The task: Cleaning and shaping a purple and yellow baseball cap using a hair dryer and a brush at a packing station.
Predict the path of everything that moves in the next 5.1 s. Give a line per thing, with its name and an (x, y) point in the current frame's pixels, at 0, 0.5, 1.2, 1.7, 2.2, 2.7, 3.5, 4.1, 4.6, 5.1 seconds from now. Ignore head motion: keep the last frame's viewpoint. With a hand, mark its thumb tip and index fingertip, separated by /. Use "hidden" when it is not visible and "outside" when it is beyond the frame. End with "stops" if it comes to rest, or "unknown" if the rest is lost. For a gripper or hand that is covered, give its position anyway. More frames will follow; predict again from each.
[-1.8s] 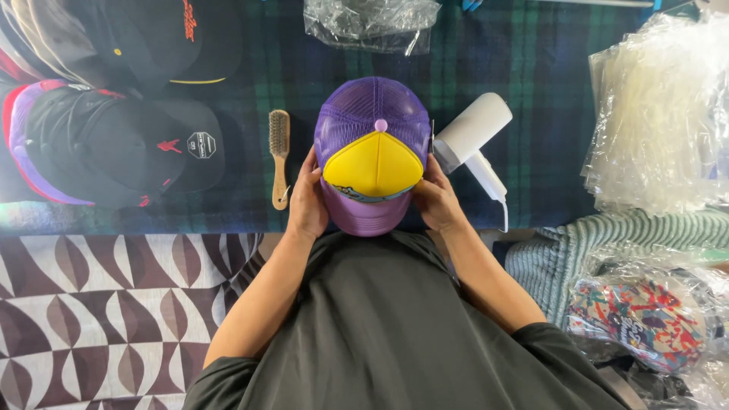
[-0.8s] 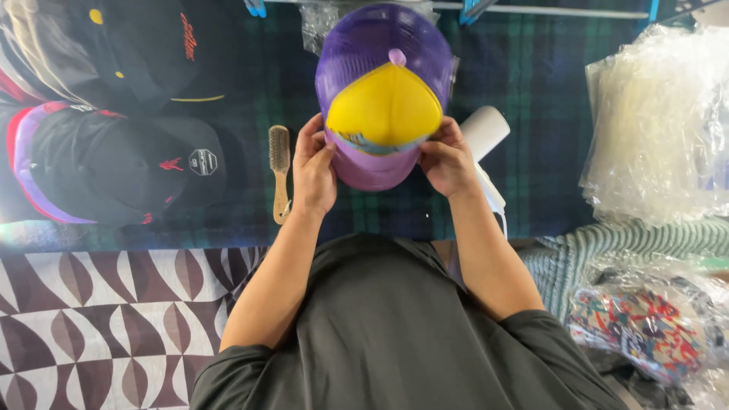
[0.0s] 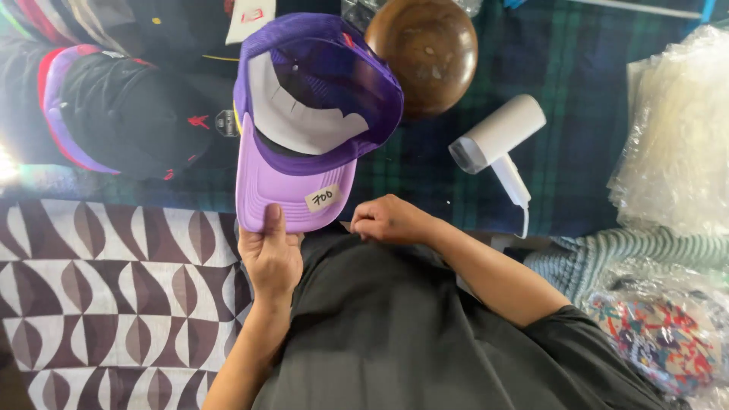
purple and yellow baseball cap: (313, 116) (350, 138) (374, 149) (384, 174) (375, 180) (311, 174) (253, 151) (364, 152) (366, 160) (386, 157)
wooden brush: hidden hidden (526, 239) (376, 152) (376, 174) (524, 169) (436, 139) (408, 190) (408, 177) (385, 188)
white curved cardboard cap insert: (298, 120) (336, 140) (365, 146) (374, 178) (400, 181) (423, 145) (385, 100) stops
left hand: (276, 206)/(258, 181) (294, 209)/(293, 193) (328, 212)/(318, 190) (335, 220)/(335, 202) (314, 214)/(315, 195) (267, 216)/(262, 203) (226, 226)/(202, 218) (309, 215)/(302, 194) (318, 218)/(310, 196) (329, 213)/(322, 190)
right hand: (349, 217)/(355, 225) (368, 214)/(380, 212) (460, 254)/(461, 229) (374, 169)/(375, 133) (390, 171)/(383, 151) (438, 163)/(440, 171) (420, 134)/(423, 135) (434, 226)/(428, 194) (413, 208)/(411, 184) (411, 216)/(401, 197)

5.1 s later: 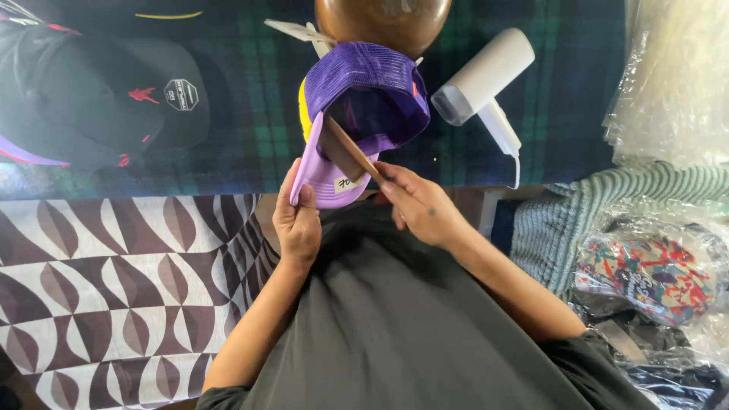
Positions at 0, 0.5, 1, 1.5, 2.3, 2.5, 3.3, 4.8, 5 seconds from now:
purple and yellow baseball cap: (358, 120) (350, 119) (346, 114) (360, 114) (354, 137) (354, 144) (342, 164) (389, 103) (411, 93)
wooden brush: (353, 154) (377, 135) (377, 143) (367, 158) (382, 155) (393, 157) (437, 160) (419, 134) (375, 141)
left hand: (302, 188)/(291, 163) (299, 186)/(290, 160) (294, 184)/(283, 161) (296, 179)/(290, 156) (290, 161)/(285, 140) (287, 154)/(282, 130) (330, 107)/(358, 76) (311, 103)/(303, 71) (334, 113)/(329, 79)
right hand: (390, 182)/(378, 162) (402, 174)/(394, 150) (398, 176)/(389, 157) (404, 186)/(398, 163) (411, 195)/(400, 170) (418, 194)/(407, 167) (458, 184)/(467, 161) (452, 176)/(445, 157) (405, 173)/(401, 149)

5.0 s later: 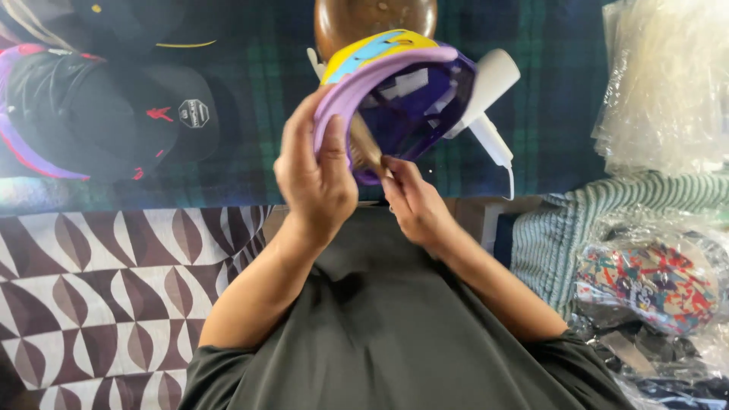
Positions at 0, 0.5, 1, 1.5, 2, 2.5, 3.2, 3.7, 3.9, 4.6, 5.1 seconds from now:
purple and yellow baseball cap: (393, 100) (369, 109) (390, 106) (399, 103) (390, 101) (398, 98) (360, 89) (372, 95) (394, 115) (385, 159) (346, 109)
wooden brush: (369, 150) (410, 130) (406, 121) (372, 198) (407, 137) (366, 196) (418, 155) (450, 126) (388, 153) (362, 158) (465, 136)
left hand: (325, 119)/(320, 90) (315, 113)/(306, 80) (363, 93)/(373, 28) (379, 100)/(400, 33) (380, 104)/(394, 30) (377, 76)/(384, 20) (266, 114)/(251, 93) (288, 135)/(269, 111) (310, 131)/(283, 95) (323, 172)/(308, 128) (256, 168)/(251, 140)
right hand: (397, 179)/(393, 157) (417, 180)/(415, 156) (424, 159)/(415, 137) (395, 196)/(376, 184) (422, 175)/(414, 154) (387, 201)/(370, 179) (438, 190)/(425, 176) (464, 173)/(455, 156) (416, 184)/(427, 158) (400, 163)/(408, 154) (444, 187)/(454, 182)

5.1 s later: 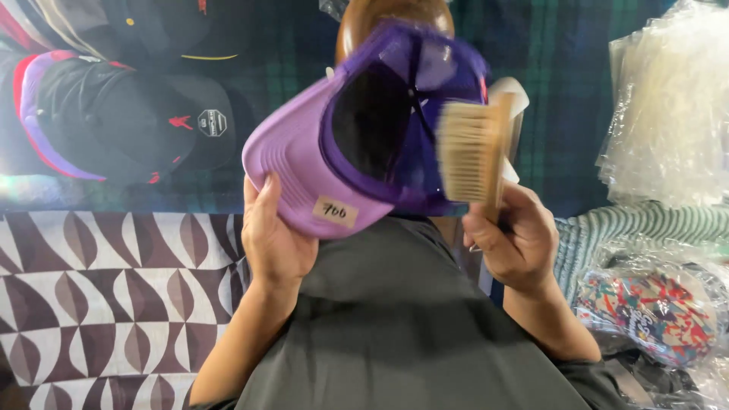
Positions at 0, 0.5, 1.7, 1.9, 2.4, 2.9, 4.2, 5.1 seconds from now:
purple and yellow baseball cap: (367, 131) (359, 78) (361, 83) (403, 108) (346, 147) (337, 159) (371, 79) (312, 109)
wooden brush: (483, 165) (343, 180) (425, 148) (438, 182) (436, 165) (406, 176) (389, 123) (368, 208)
left hand: (278, 182)/(274, 155) (290, 168)/(285, 146) (302, 201)/(289, 173) (343, 203)/(354, 185) (276, 115)/(273, 67) (291, 69)/(330, 65) (296, 101)/(321, 48) (228, 107)/(206, 58)
right hand: (460, 212)/(470, 208) (380, 208)/(386, 177) (449, 187)/(435, 173) (451, 170)/(424, 163) (468, 205)/(466, 169) (451, 188)/(439, 165) (411, 179)/(407, 155) (398, 214)/(388, 197)

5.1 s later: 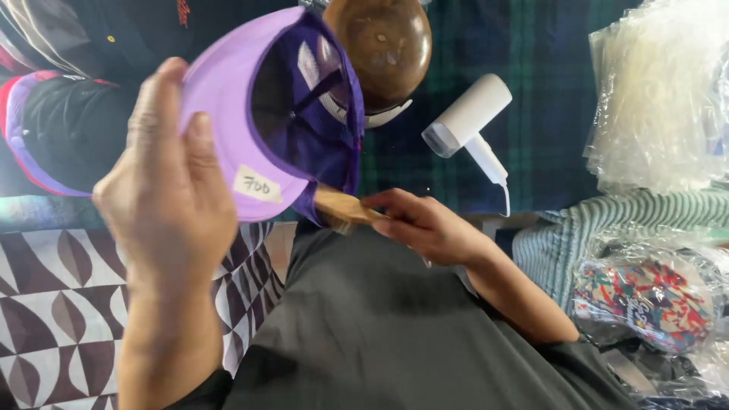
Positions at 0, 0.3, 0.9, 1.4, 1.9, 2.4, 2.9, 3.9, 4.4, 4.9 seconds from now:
purple and yellow baseball cap: (277, 116) (191, 100) (305, 122) (326, 133) (346, 152) (363, 165) (359, 164) (370, 163) stops
wooden brush: (351, 211) (423, 196) (399, 170) (411, 170) (428, 171) stops
white curved cardboard cap insert: (370, 118) (370, 118) hidden hidden (435, 154) (366, 196) (321, 181) (350, 159) stops
left hand: (191, 120)/(165, 74) (82, 154)/(56, 132) (300, 212)/(272, 194) (328, 222)/(314, 203) (326, 217)/(322, 190) (352, 213)/(343, 190) (338, 206)/(328, 191) (343, 195)/(331, 186) (338, 194)/(331, 190) (345, 193)/(333, 172)
right hand: (380, 214)/(371, 198) (443, 219)/(433, 206) (408, 176)/(410, 157) (396, 133)/(399, 124) (501, 188)/(513, 174) (409, 196)/(403, 187) (357, 165)/(356, 153) (375, 148)/(370, 144) (332, 163)/(352, 139) (335, 160)/(348, 140)

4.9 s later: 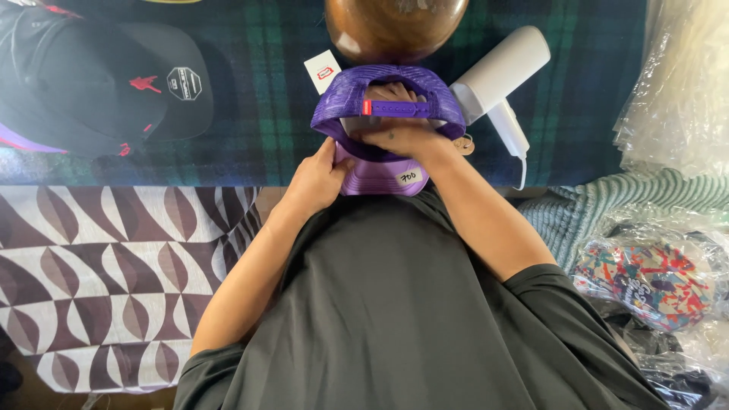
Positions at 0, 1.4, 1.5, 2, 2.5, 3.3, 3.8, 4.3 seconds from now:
left hand: (355, 159)/(341, 133) (352, 160)/(331, 128) (351, 162)/(331, 130) (341, 170)/(315, 130) (346, 166)/(322, 134) (319, 108)/(318, 94) (312, 121)/(315, 109) (312, 119)/(316, 98)
right hand: (345, 120)/(360, 96) (400, 151)/(405, 144) (403, 153)/(406, 147) (404, 105)/(415, 107) (380, 125)/(384, 116) (342, 104)/(352, 103) (367, 112)/(371, 111) (405, 92)/(415, 93)

